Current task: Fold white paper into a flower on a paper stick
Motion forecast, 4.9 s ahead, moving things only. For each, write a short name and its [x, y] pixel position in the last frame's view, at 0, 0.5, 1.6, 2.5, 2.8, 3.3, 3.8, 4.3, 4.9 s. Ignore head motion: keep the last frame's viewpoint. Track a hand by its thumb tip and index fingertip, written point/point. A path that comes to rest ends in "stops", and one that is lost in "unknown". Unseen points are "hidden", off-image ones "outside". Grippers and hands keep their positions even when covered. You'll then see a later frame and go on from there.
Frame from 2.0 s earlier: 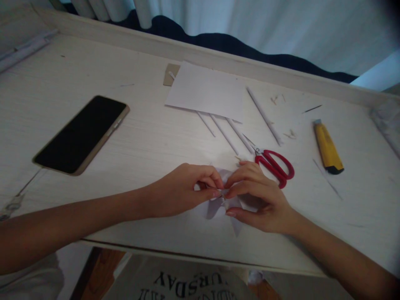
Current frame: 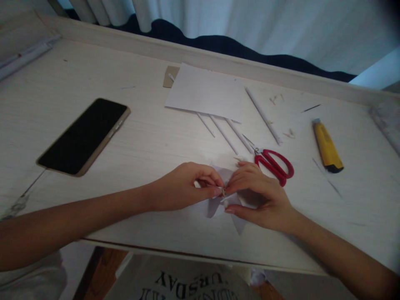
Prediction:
left hand: [222, 194]/[224, 193] [227, 218]/[223, 193] [229, 216]/[225, 194] [228, 217]/[225, 195] [229, 222]/[225, 198] [227, 219]/[225, 197] [228, 220]/[226, 195] [228, 216]/[227, 194] [228, 215]/[225, 192]
right hand: [227, 212]/[228, 197] [229, 211]/[229, 198] [230, 213]/[229, 202] [230, 212]/[229, 206] [229, 212]/[229, 208] [232, 209]/[229, 206] [231, 209]/[229, 204] [236, 196]/[235, 192] [234, 190]/[232, 189]

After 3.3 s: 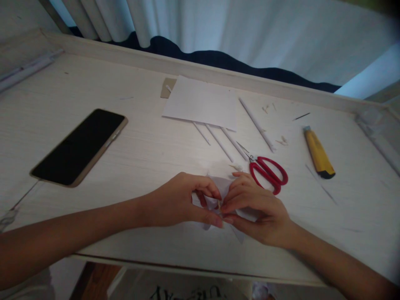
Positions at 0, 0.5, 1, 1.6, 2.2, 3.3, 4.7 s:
left hand: [222, 230]/[220, 206] [223, 231]/[222, 204] [223, 226]/[222, 203] [223, 225]/[221, 201] [221, 220]/[223, 198] [221, 221]/[220, 205] [219, 220]/[222, 205]
right hand: [227, 219]/[224, 216] [226, 218]/[225, 214] [231, 205]/[230, 201] [229, 199]/[227, 198] [228, 198]/[225, 196] [229, 198]/[222, 196] [230, 199]/[227, 198]

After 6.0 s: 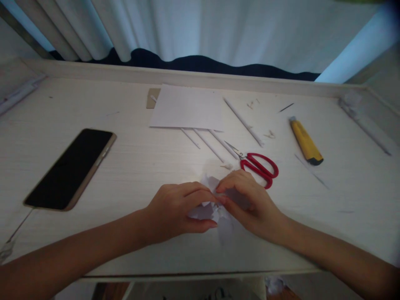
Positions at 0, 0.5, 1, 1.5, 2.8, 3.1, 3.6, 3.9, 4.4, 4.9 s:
white paper flower on a stick: [219, 207] [216, 200] [211, 197] [209, 202] [212, 210] stops
left hand: [214, 225]/[215, 203] [205, 197]/[209, 194] [203, 195]/[209, 192] [203, 198]/[205, 194] [207, 198]/[213, 200] [207, 200]/[213, 201] [203, 202]/[213, 198] [203, 202]/[214, 198] [202, 202]/[202, 201] [203, 202]/[196, 202]
right hand: [223, 201]/[219, 196] [243, 227]/[222, 196] [230, 215]/[216, 206] [228, 216]/[215, 212] [220, 224]/[212, 215] [219, 226]/[213, 215] [218, 225]/[213, 214] [219, 226]/[214, 212] [218, 224]/[215, 206] [219, 224]/[215, 208]

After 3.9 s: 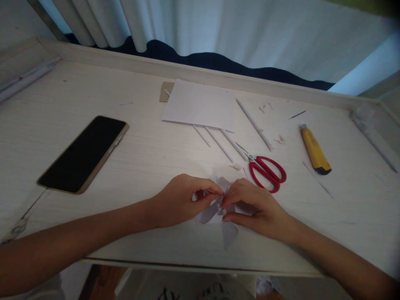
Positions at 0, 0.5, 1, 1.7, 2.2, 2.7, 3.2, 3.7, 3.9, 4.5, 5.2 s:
left hand: [213, 198]/[223, 196] [211, 199]/[212, 197] [213, 199]/[206, 198] [213, 201]/[213, 198] [216, 203]/[220, 201] [216, 204]/[218, 204] [214, 203]/[219, 203] [215, 205]/[220, 204] [215, 205]/[220, 204] [216, 203]/[222, 203] [218, 204]/[223, 202]

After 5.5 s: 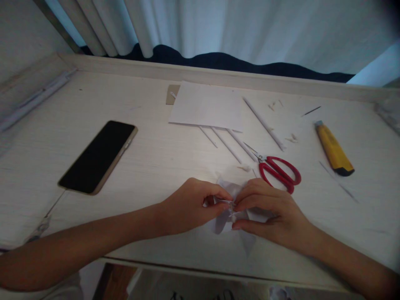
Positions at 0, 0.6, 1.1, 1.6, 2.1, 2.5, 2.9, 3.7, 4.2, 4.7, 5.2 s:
left hand: [223, 206]/[231, 204] [223, 206]/[230, 204] [224, 206]/[229, 202] [223, 205]/[231, 204] [224, 203]/[231, 203] [222, 202]/[230, 202] [224, 203]/[231, 204] [226, 204]/[231, 205] [225, 204]/[231, 205] [233, 222]/[232, 206] [235, 227]/[233, 208]

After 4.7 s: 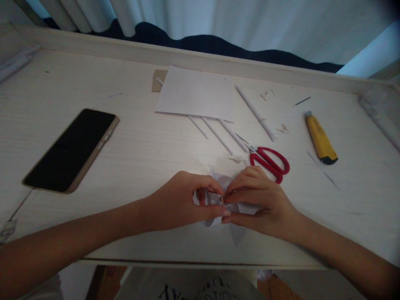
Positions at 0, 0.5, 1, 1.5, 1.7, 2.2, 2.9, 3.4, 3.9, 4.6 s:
left hand: [225, 215]/[224, 199] [227, 220]/[225, 201] [222, 211]/[224, 196] [220, 210]/[224, 198] [221, 210]/[223, 198] [221, 211]/[222, 202] [221, 210]/[217, 197] [219, 210]/[218, 195] [219, 209]/[219, 196] [219, 207]/[221, 196]

